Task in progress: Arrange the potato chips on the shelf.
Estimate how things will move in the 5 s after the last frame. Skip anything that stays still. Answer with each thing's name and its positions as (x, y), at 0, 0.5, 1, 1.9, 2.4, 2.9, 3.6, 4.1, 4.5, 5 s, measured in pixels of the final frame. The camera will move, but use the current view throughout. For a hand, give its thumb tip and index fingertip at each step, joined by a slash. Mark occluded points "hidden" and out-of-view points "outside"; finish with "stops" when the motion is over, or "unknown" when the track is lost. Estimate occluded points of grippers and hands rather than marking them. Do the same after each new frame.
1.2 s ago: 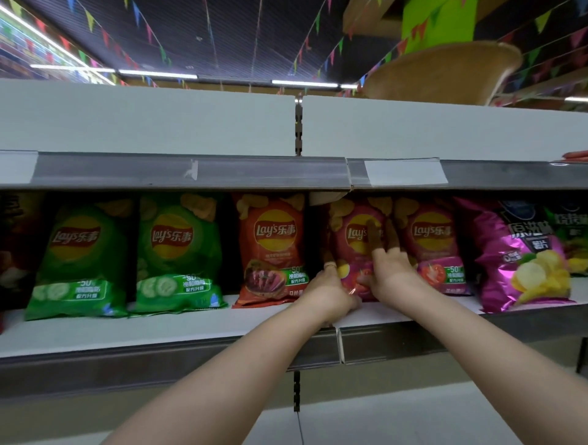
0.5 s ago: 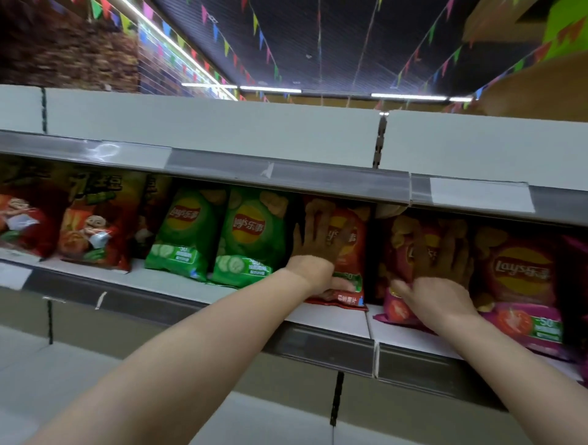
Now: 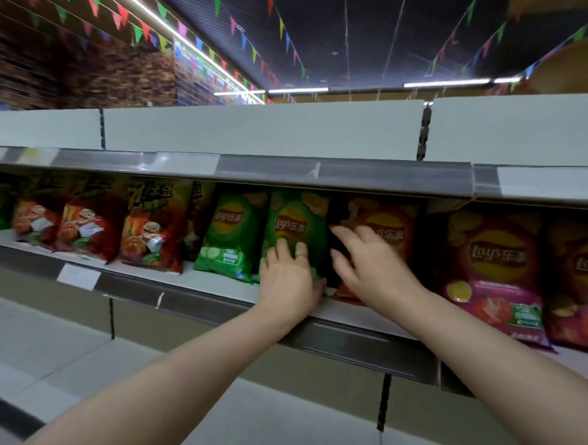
pink Lay's tomato chip bag: (496, 275) (496, 275) (496, 275) (480, 267) (495, 273) (492, 270) (469, 270) stops
pink Lay's tomato chip bag: (570, 280) (570, 280) (570, 280) (570, 280) (570, 280) outside (583, 280) outside stops
left hand: (324, 273)/(288, 238) (315, 273)/(270, 252) (325, 274)/(288, 255) (457, 293)/(444, 261) (500, 286)/(480, 251) (560, 282)/(550, 243) (587, 330)/(573, 285) outside outside outside
right hand: (328, 240)/(333, 228) (327, 209)/(331, 210) (325, 223)/(325, 222) (469, 272)/(479, 230) (506, 267)/(510, 256) (585, 275)/outside outside/(587, 294) outside outside outside

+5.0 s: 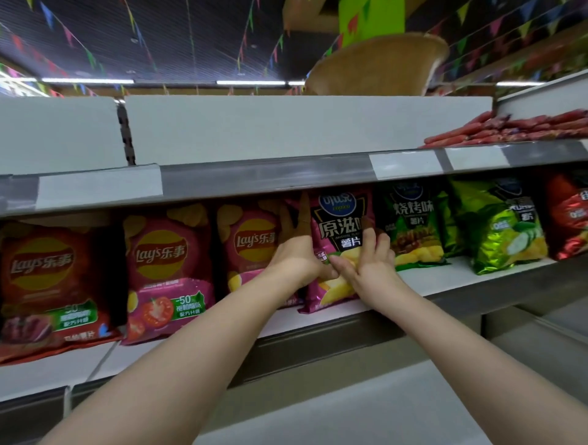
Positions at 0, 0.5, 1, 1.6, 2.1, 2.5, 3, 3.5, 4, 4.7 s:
dark green Copico barbecue chip bag: (412, 225) (412, 225) (412, 223) (391, 228) (406, 228) (398, 228) stops
lime green Copico cucumber chip bag: (503, 223) (503, 223) (503, 223) (503, 223) (503, 223) (485, 221) (479, 223) (479, 222) (487, 221) (487, 221)
red Copico tomato chip bag: (570, 213) (570, 213) (570, 213) (570, 213) (570, 213) (570, 213) (570, 213) (570, 213) (564, 211) (527, 214)
left hand: (338, 271)/(309, 237) (361, 239)/(329, 204) (430, 253)/(387, 214) (417, 258)/(369, 233) (435, 238)/(411, 198) (520, 199)/(462, 201) (497, 211)/(473, 203) (482, 214)/(439, 206) (585, 219)/(569, 193) (554, 219)/(525, 197)
right hand: (330, 253)/(364, 224) (363, 242)/(374, 214) (411, 234)/(420, 200) (400, 237)/(404, 193) (429, 217)/(421, 192) (544, 204)/(530, 196) (525, 223)/(516, 196) (511, 232)/(502, 201) outside/(585, 190) (562, 206)/(555, 189)

